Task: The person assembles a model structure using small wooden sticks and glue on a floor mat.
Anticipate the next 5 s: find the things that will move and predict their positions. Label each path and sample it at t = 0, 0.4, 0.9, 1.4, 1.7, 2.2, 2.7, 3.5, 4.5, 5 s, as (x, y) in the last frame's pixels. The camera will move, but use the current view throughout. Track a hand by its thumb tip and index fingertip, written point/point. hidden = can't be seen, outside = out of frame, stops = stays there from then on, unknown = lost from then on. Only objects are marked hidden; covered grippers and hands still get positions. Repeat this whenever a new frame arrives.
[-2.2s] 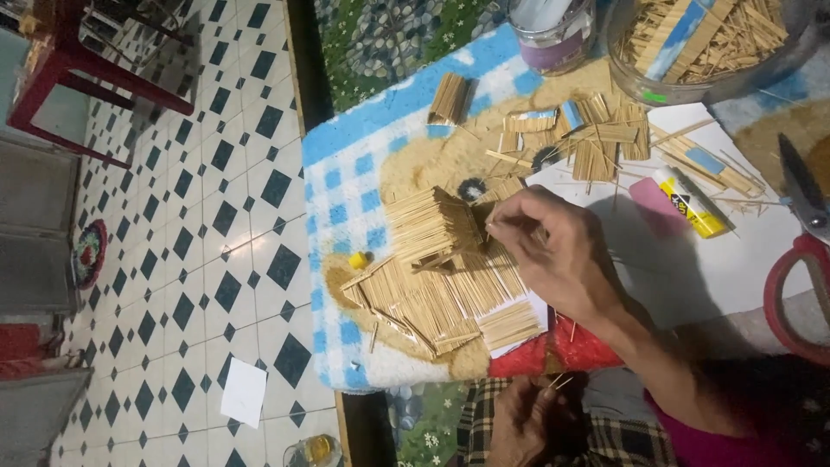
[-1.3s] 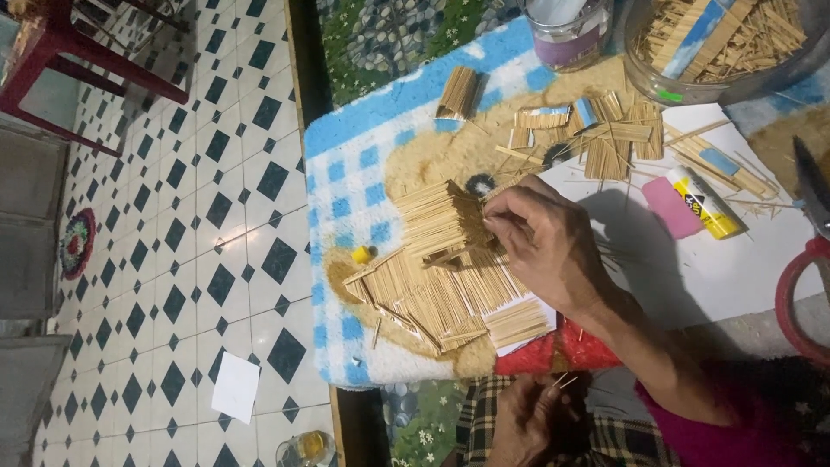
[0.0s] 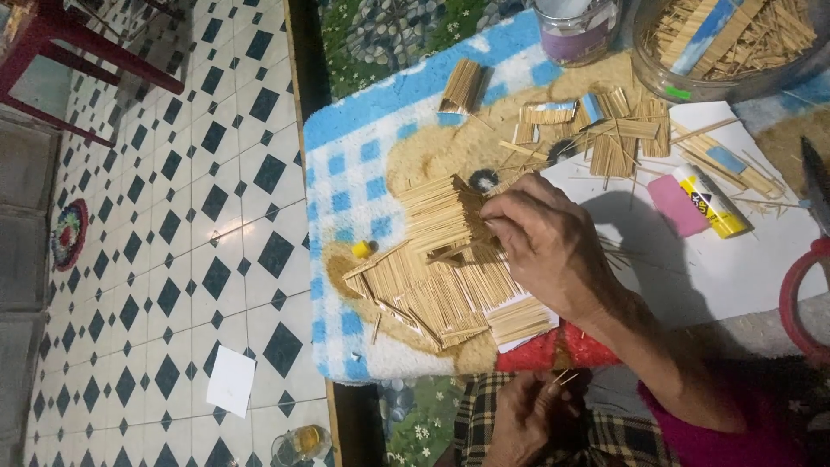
thin wooden stick: (480, 214) (479, 215) (530, 192) (562, 198) (517, 212) (496, 213) (489, 210) stops
right hand: (493, 223)/(490, 216) (492, 225)/(489, 217) (551, 189)/(552, 195) (571, 211)/(567, 208) (529, 218)/(523, 218) (503, 218)/(502, 215) (497, 217)/(492, 213) (501, 222)/(496, 214) stops

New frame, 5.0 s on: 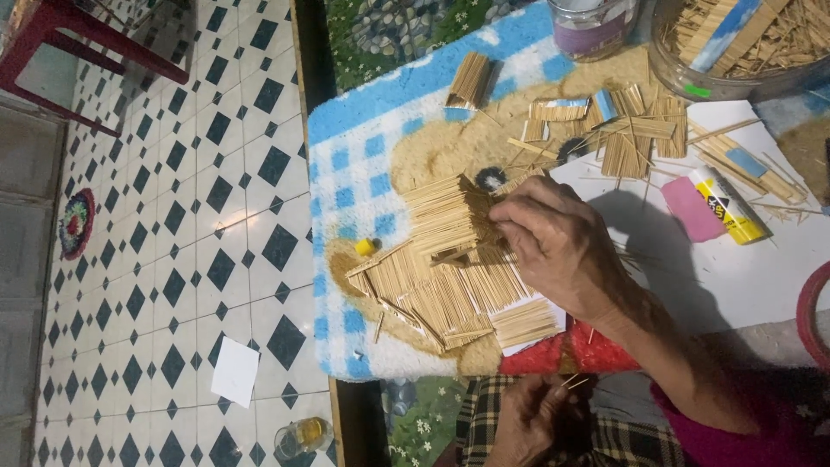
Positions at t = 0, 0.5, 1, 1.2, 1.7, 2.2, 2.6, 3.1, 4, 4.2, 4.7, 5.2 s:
thin wooden stick: (489, 217) (490, 218) (487, 220) (489, 220) (495, 222) (536, 244) (519, 272) hidden hidden hidden hidden hidden
left hand: (563, 386)/(567, 397) (563, 387)/(567, 397) (562, 387)/(565, 399) (563, 388)/(566, 400) (563, 387)/(565, 400) (563, 390)/(567, 401) (554, 399)/(556, 409) (548, 396)/(552, 402) (559, 393)/(565, 398) stops
right hand: (503, 227)/(498, 217) (505, 228)/(498, 218) (506, 232)/(495, 220) (507, 234)/(499, 222) (512, 229)/(505, 220) (550, 238)/(543, 228) (558, 281)/(525, 267) (569, 268)/(548, 254) (594, 266)/(587, 254) (579, 281)/(589, 254) (579, 277)/(582, 257) (586, 271)/(590, 265)

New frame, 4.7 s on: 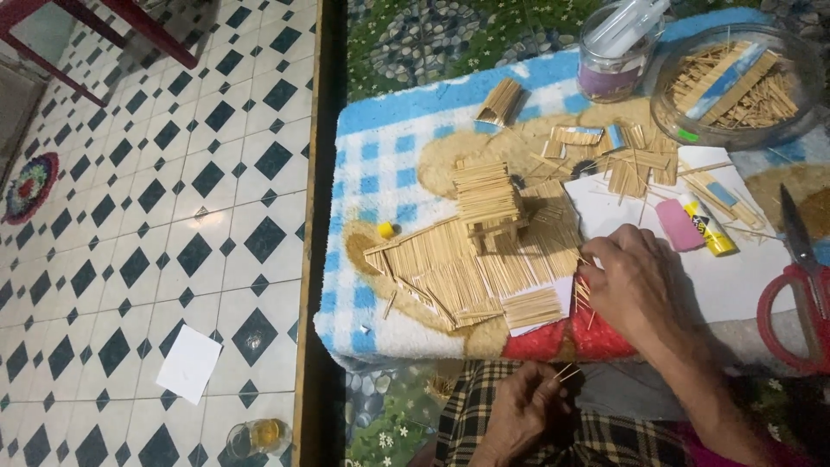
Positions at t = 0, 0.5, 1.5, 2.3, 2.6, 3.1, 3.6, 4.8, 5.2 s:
small bunch of wooden sticks: (565, 372) (565, 372) hidden (598, 297) (597, 282) (618, 266) (608, 274) (615, 284) (598, 285)
thin wooden stick: hidden hidden hidden hidden hidden (593, 272) (630, 282) (610, 283) (665, 237)
left hand: (555, 380)/(557, 387) (555, 381)/(557, 388) (540, 335)/(544, 329) (604, 308)/(604, 316) (605, 293)/(600, 305) (619, 278)/(619, 280) (613, 278)/(612, 287) (624, 289)/(624, 296) (606, 290)/(609, 298)
right hand: (586, 271)/(590, 254) (593, 267)/(597, 261) (573, 344)/(579, 342) (618, 311)/(616, 296) (625, 294)/(627, 278) (629, 287)/(631, 280) (655, 306)/(646, 291) (644, 301)/(640, 294) (677, 251)/(682, 238)

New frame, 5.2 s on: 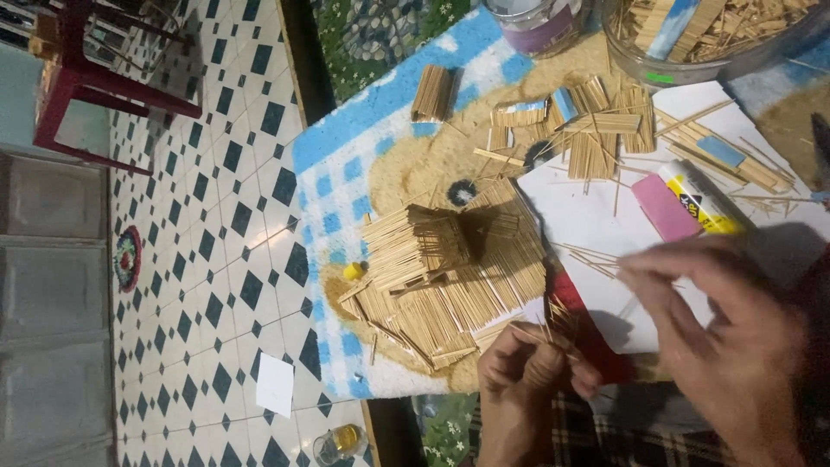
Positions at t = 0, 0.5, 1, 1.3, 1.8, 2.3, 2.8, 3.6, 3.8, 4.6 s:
small bunch of wooden sticks: (547, 335) (590, 438) (570, 406) (568, 399) (569, 398) (568, 398) (569, 399) (570, 399) (569, 396) hidden
thin wooden stick: (615, 266) (583, 232) (546, 223) (553, 202) (484, 223) (457, 235) (452, 239) (452, 243) (479, 235) (731, 306)
left hand: (554, 342)/(565, 348) (582, 444)/(579, 444) (566, 412)/(568, 422) stops
right hand: (633, 281)/(636, 265) (593, 241)/(592, 230) (548, 222)/(549, 216) (566, 215)/(569, 206) (489, 235)/(484, 233) (473, 236)/(465, 232) (469, 247)/(460, 237) (469, 248)/(461, 239) (494, 243)/(490, 237) (704, 313)/(708, 296)

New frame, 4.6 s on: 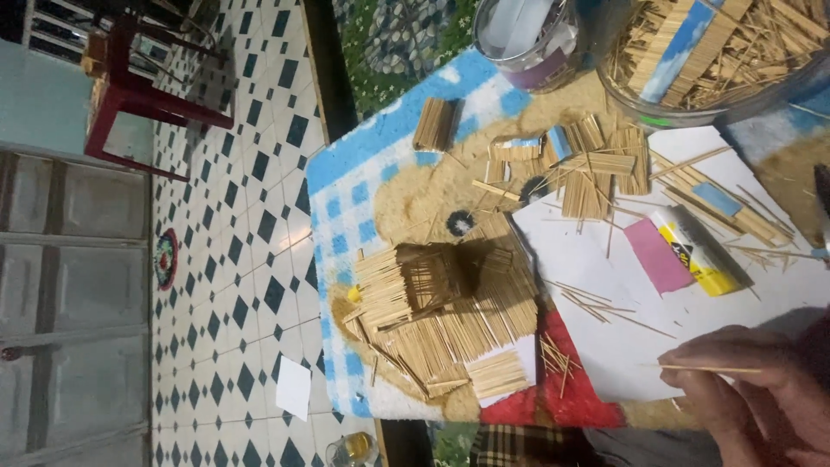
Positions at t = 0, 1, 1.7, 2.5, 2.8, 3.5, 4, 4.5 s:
thin wooden stick: (711, 368) outside hidden hidden hidden hidden hidden hidden
right hand: (685, 372)/(687, 357) outside outside outside outside outside outside (543, 427)/(543, 411)

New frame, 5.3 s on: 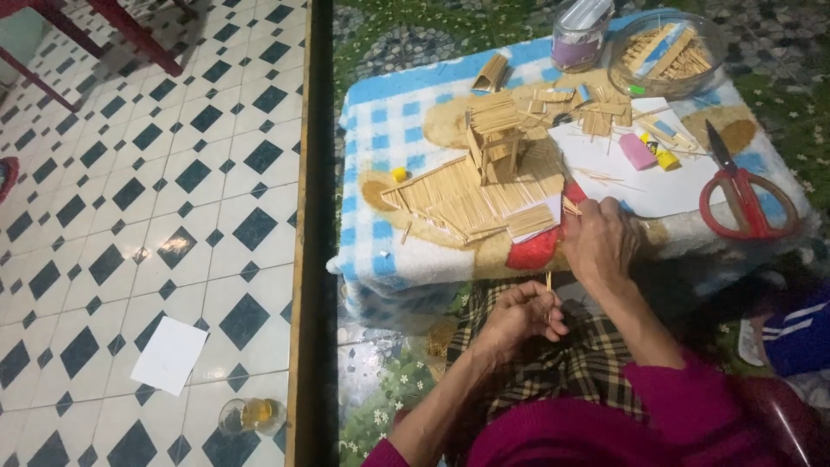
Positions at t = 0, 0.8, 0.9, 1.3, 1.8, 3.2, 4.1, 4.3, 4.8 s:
small bunch of wooden sticks: (549, 283) (546, 279) (546, 277) (543, 278) (567, 220) hidden hidden (520, 248) (519, 265)
pinch of short wooden sticks: (572, 208) (572, 204) (572, 203) (612, 172) (603, 152) (590, 162) stops
left hand: (550, 294)/(555, 303) (547, 292)/(553, 300) (546, 290)/(553, 300) (544, 289)/(551, 299) (568, 229)/(574, 238) (584, 276)/(605, 253) (534, 247)/(545, 236) (526, 256)/(535, 249) (525, 266)/(537, 273)
right hand: (569, 223)/(582, 214) (584, 214)/(589, 218) (587, 213)/(592, 217) (617, 174)/(624, 185) (620, 145)/(625, 152) (612, 160)/(617, 149) (551, 234)/(557, 225) (535, 253)/(536, 238) (576, 214)/(580, 202)

